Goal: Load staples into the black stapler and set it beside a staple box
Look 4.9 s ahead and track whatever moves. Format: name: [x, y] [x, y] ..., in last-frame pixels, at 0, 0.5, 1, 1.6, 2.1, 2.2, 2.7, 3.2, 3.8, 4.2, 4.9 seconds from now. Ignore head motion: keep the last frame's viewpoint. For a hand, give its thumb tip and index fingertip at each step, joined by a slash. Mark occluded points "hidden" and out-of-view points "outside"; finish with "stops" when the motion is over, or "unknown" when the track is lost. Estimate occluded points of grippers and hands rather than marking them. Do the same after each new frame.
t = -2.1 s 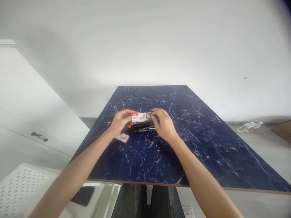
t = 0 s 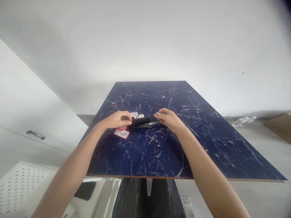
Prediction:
strip of metal staples: [157, 114] [154, 117] [159, 117] [161, 115] [156, 121] stops
left hand: [131, 123]/[131, 123] [131, 124]/[131, 123] [131, 124]/[130, 123] [133, 126]/[134, 120] [136, 124]/[136, 113] [136, 124]/[137, 113] [136, 124]/[137, 113] [136, 124]/[138, 114] stops
right hand: [156, 116]/[160, 115] [154, 117]/[159, 118] [159, 117]/[160, 116] [161, 116]/[162, 116] [157, 124]/[156, 122] [157, 125]/[156, 123] [157, 125]/[157, 123] [157, 125]/[156, 125] [157, 122]/[155, 123] [160, 119]/[156, 120] [157, 122]/[156, 123]

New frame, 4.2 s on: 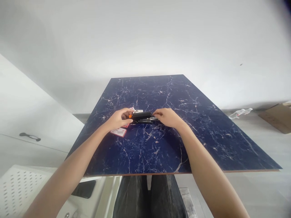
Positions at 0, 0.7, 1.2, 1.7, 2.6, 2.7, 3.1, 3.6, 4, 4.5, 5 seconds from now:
right hand: [157, 114]/[152, 115] [154, 117]/[153, 118] [154, 118]/[153, 119] [161, 115]/[160, 114] [161, 118]/[161, 118] [161, 118]/[161, 118] [159, 119]/[159, 118] [154, 118]/[156, 118] stops

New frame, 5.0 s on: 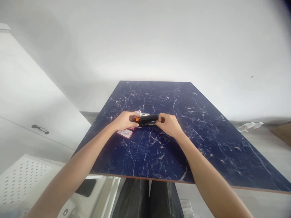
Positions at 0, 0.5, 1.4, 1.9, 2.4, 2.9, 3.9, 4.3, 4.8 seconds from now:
black stapler with orange button: [148, 120] [151, 119] [155, 122] stops
red and white staple box: [130, 129] [130, 127] [130, 123] [150, 126] [150, 127] [149, 126] [151, 128] [152, 127] [155, 131]
red and white staple box: [125, 133] hidden hidden hidden hidden [147, 133] stops
left hand: [139, 126]/[141, 119] [149, 133]/[150, 124] [133, 126]/[126, 108] [150, 135]/[154, 117] [151, 137]/[152, 114] [148, 126]/[148, 124] [148, 136]/[151, 121] [147, 128]/[149, 117] [134, 123]/[138, 114]
right hand: [160, 123]/[162, 123] [160, 121]/[161, 121] [160, 121]/[157, 122] [161, 121]/[158, 121] [160, 124]/[157, 123] [160, 125]/[158, 124] [161, 128]/[159, 128] stops

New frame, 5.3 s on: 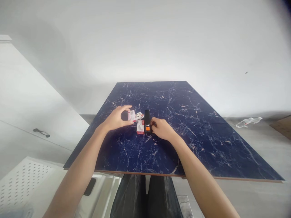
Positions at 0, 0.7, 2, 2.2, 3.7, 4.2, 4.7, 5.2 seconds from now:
red and white staple box: [131, 116] [140, 125] stops
left hand: [133, 123]/[133, 108] [142, 132]/[144, 113] [132, 122]/[141, 114] [137, 125]/[143, 113] [143, 136]/[145, 118] [143, 134]/[145, 119] [137, 115]/[138, 112] [141, 125]/[142, 111]

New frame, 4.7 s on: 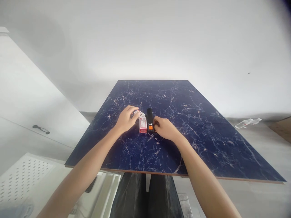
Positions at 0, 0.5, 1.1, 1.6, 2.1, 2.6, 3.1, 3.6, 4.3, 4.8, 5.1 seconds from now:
black stapler with orange button: [150, 120] [150, 120] [162, 116] [214, 107] stops
red and white staple box: [143, 130] [143, 130] [156, 127] [210, 114] [207, 116] stops
red and white staple box: [143, 132] [143, 132] [156, 129] [210, 117] [207, 118] stops
red and white staple box: [143, 122] [143, 122] [156, 120] [209, 109] stops
small white printed staple box: [139, 113] [143, 115] [155, 112] [203, 105] [201, 105] stops
left hand: [140, 114]/[141, 111] [144, 124]/[145, 110] [156, 132]/[155, 107] [211, 121]/[204, 99] [167, 135]/[161, 137] [156, 124]/[154, 126] [156, 122]/[157, 123] [152, 121]/[154, 122] [152, 122]/[155, 124] stops
right hand: [158, 125]/[154, 126] [157, 125]/[154, 125] [163, 119]/[163, 117] [220, 107]/[217, 107] [170, 127]/[171, 126] [162, 121]/[169, 126] [164, 119]/[162, 121] [159, 120]/[160, 120] [159, 118]/[159, 120] stops

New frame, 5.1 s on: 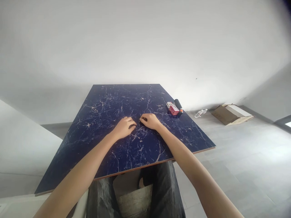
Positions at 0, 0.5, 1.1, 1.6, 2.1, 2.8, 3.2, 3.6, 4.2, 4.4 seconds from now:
black stapler with orange button: [178, 107] [178, 107] [178, 107] [178, 107] [177, 105] [125, 110] [112, 113] [113, 113] [115, 113] [115, 112]
red and white staple box: [174, 113] [174, 113] [174, 113] [174, 113] [173, 112] [118, 120] hidden hidden hidden hidden
red and white staple box: [174, 114] [174, 114] [174, 114] [174, 114] [172, 114] [119, 123] hidden hidden hidden hidden
red and white staple box: [174, 108] [174, 108] [174, 108] [174, 108] [172, 108] [118, 115] [105, 115] stops
small white printed staple box: [170, 105] [170, 105] [170, 105] [170, 105] [169, 105] [119, 109] [107, 110] stops
left hand: [135, 126]/[137, 126] [137, 126]/[138, 125] [136, 123]/[138, 117] [129, 119]/[129, 114] [129, 118]/[130, 114] [109, 114]/[111, 111] [106, 115]/[106, 111] [110, 118]/[107, 109] stops
right hand: [141, 119]/[141, 120] [140, 119]/[141, 120] [143, 114]/[144, 115] [156, 108]/[156, 103] [177, 108]/[178, 107] [122, 115]/[126, 112] [118, 113]/[116, 111] [115, 106]/[112, 106] [120, 104]/[116, 108] [120, 104]/[116, 109]

